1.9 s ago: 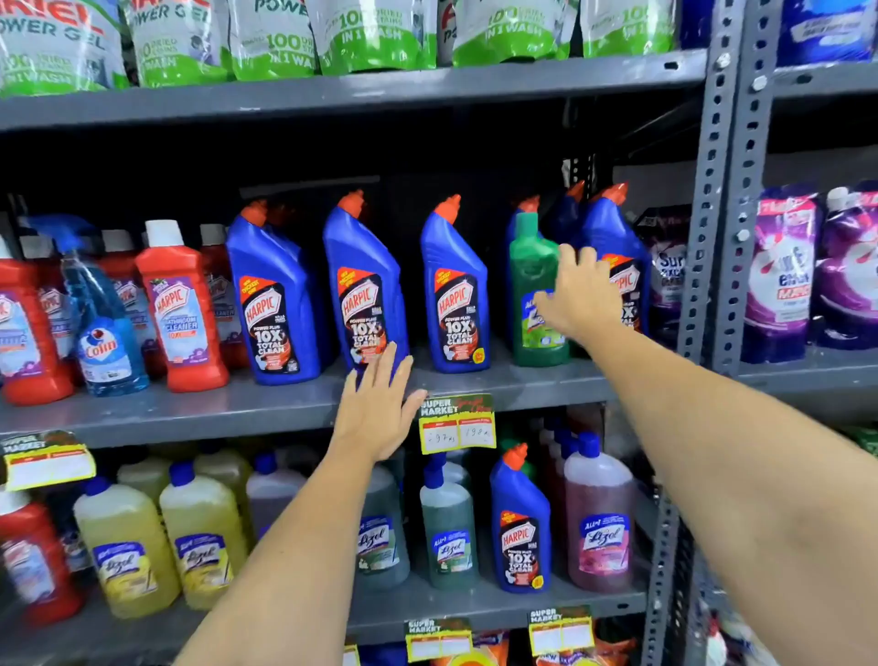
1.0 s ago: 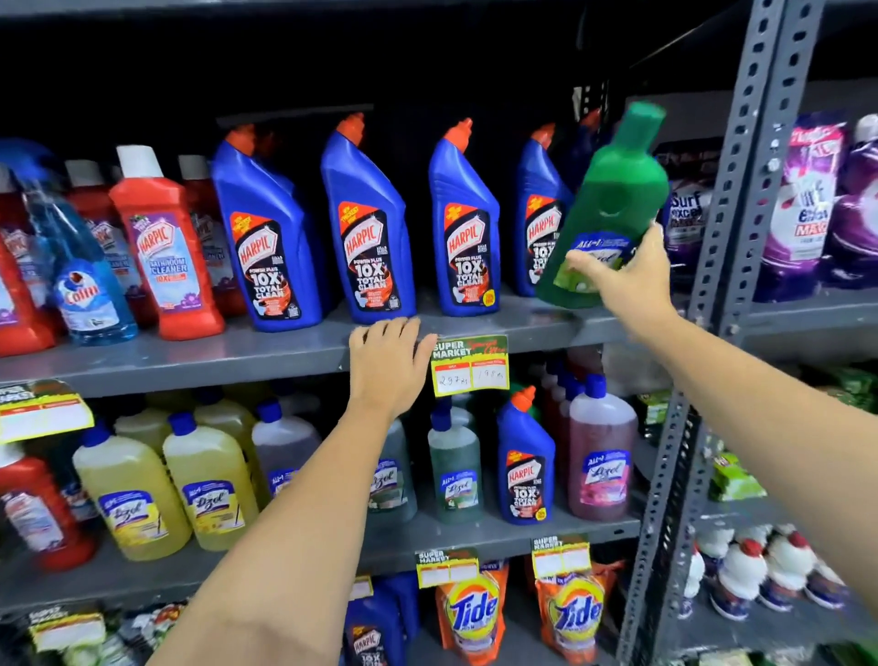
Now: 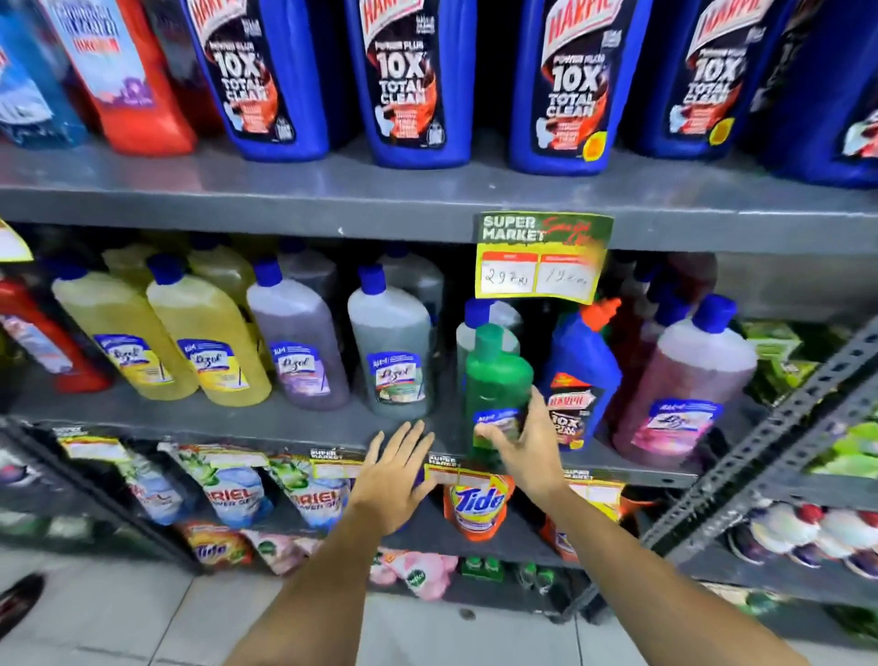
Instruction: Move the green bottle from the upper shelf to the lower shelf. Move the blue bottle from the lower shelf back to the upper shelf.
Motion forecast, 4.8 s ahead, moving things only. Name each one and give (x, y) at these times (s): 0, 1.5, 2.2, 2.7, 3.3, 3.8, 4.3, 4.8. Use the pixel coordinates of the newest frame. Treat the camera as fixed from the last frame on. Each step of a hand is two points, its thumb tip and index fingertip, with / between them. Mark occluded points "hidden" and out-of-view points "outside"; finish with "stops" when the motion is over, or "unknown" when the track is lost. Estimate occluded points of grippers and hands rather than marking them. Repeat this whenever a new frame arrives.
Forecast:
blue Harpic bottle: (579, 378) (576, 379) outside outside outside outside outside outside
left hand: (432, 476)/(422, 448) (430, 469)/(422, 449) (511, 190)/(505, 144) (490, 208)/(492, 193) (492, 206)/(493, 187) stops
right hand: (484, 431)/(502, 394) (551, 402)/(605, 359) outside (774, 27)/outside (674, 99)/outside (641, 122)/outside (629, 137)/(788, 57) (628, 138)/(778, 58)

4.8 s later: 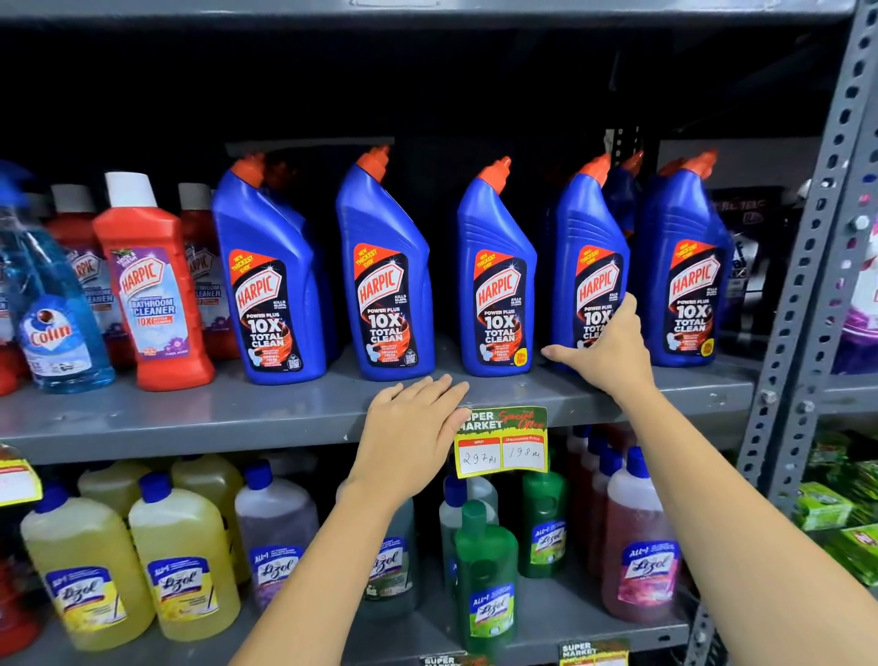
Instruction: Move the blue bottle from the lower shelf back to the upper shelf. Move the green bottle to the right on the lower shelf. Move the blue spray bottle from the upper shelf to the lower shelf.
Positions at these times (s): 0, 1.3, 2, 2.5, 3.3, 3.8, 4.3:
green Lizol bottle: (486, 578) (482, 560) (550, 540) (553, 539) (498, 532) hidden hidden
blue Harpic bottle: (590, 264) (546, 326) (546, 326) (546, 326) (546, 326) hidden hidden
left hand: (461, 407)/(459, 388) outside/(418, 651) outside/(417, 654) outside/(416, 658) (252, 518)/(255, 471) outside outside
right hand: (540, 350)/(612, 301) (445, 610)/(504, 550) (516, 582)/(570, 543) (521, 590)/(568, 540) (367, 499)/(357, 448) (16, 397)/(74, 348) (24, 400)/(89, 381)

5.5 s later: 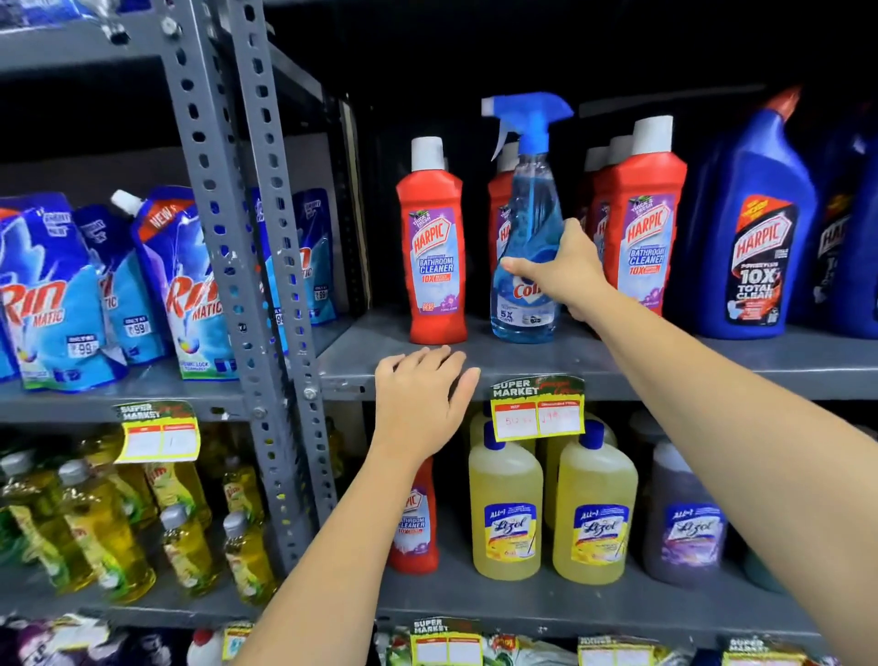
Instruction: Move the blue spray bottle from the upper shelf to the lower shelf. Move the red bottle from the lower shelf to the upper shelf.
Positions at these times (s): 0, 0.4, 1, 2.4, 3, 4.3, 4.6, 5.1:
blue Colin spray bottle: (527, 233) (623, 306) (526, 529) (512, 525) stops
red Harpic bathroom cleaner bottle: (416, 518) (416, 518) (416, 518) (416, 518) (410, 500) (537, 237) (528, 241) (525, 242)
left hand: (468, 366)/(458, 361) (450, 407)/(450, 371) (461, 661)/(453, 615) (427, 622)/(413, 610) (430, 645)/(419, 588) (452, 373)/(441, 357) stops
right hand: (500, 260)/(543, 243) (566, 392)/(588, 340) (511, 567)/(530, 529) (509, 544)/(521, 529) (393, 516)/(419, 489) (525, 244)/(534, 230) (514, 248)/(535, 230) (508, 321)/(540, 284)

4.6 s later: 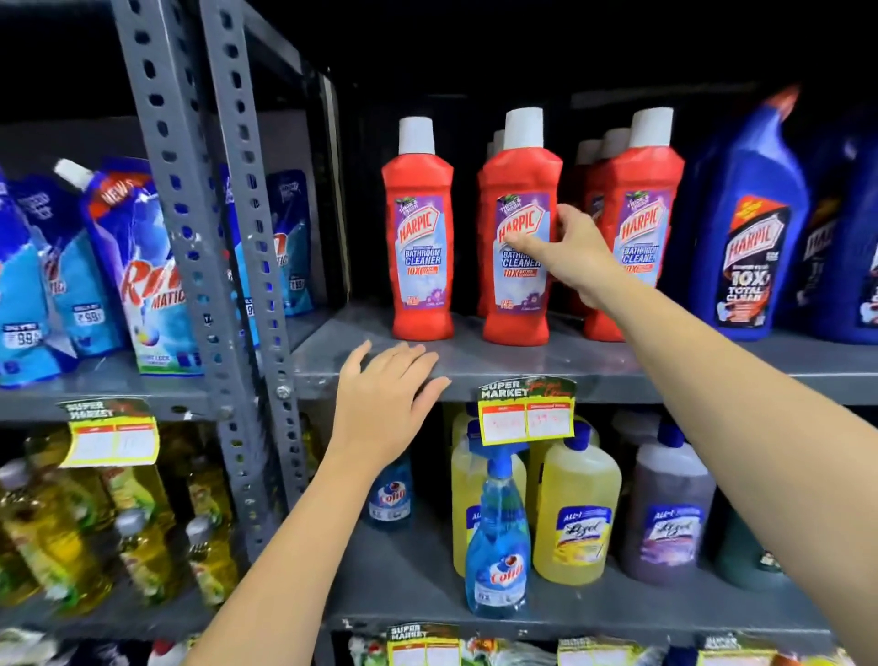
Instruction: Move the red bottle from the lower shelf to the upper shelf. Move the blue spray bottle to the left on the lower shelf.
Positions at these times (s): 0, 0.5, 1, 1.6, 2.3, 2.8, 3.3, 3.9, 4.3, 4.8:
blue Colin spray bottle: (498, 536) (498, 536) (498, 536) (498, 536) (498, 536) (486, 527) (410, 508) (385, 496) stops
left hand: (438, 372)/(425, 355) (437, 372)/(425, 355) (438, 371)/(425, 354) (433, 380)/(427, 350) (393, 608)/(393, 620) (394, 617)/(395, 615) (390, 629)/(394, 599) (402, 652)/(394, 601) stops
right hand: (505, 242)/(527, 223) (497, 318)/(530, 280) (497, 320)/(524, 283) (509, 293)/(554, 260) (529, 518)/(539, 501) (485, 567)/(502, 520) (408, 540)/(434, 509) (383, 536)/(402, 498) (376, 530)/(394, 494) (374, 527)/(396, 495)

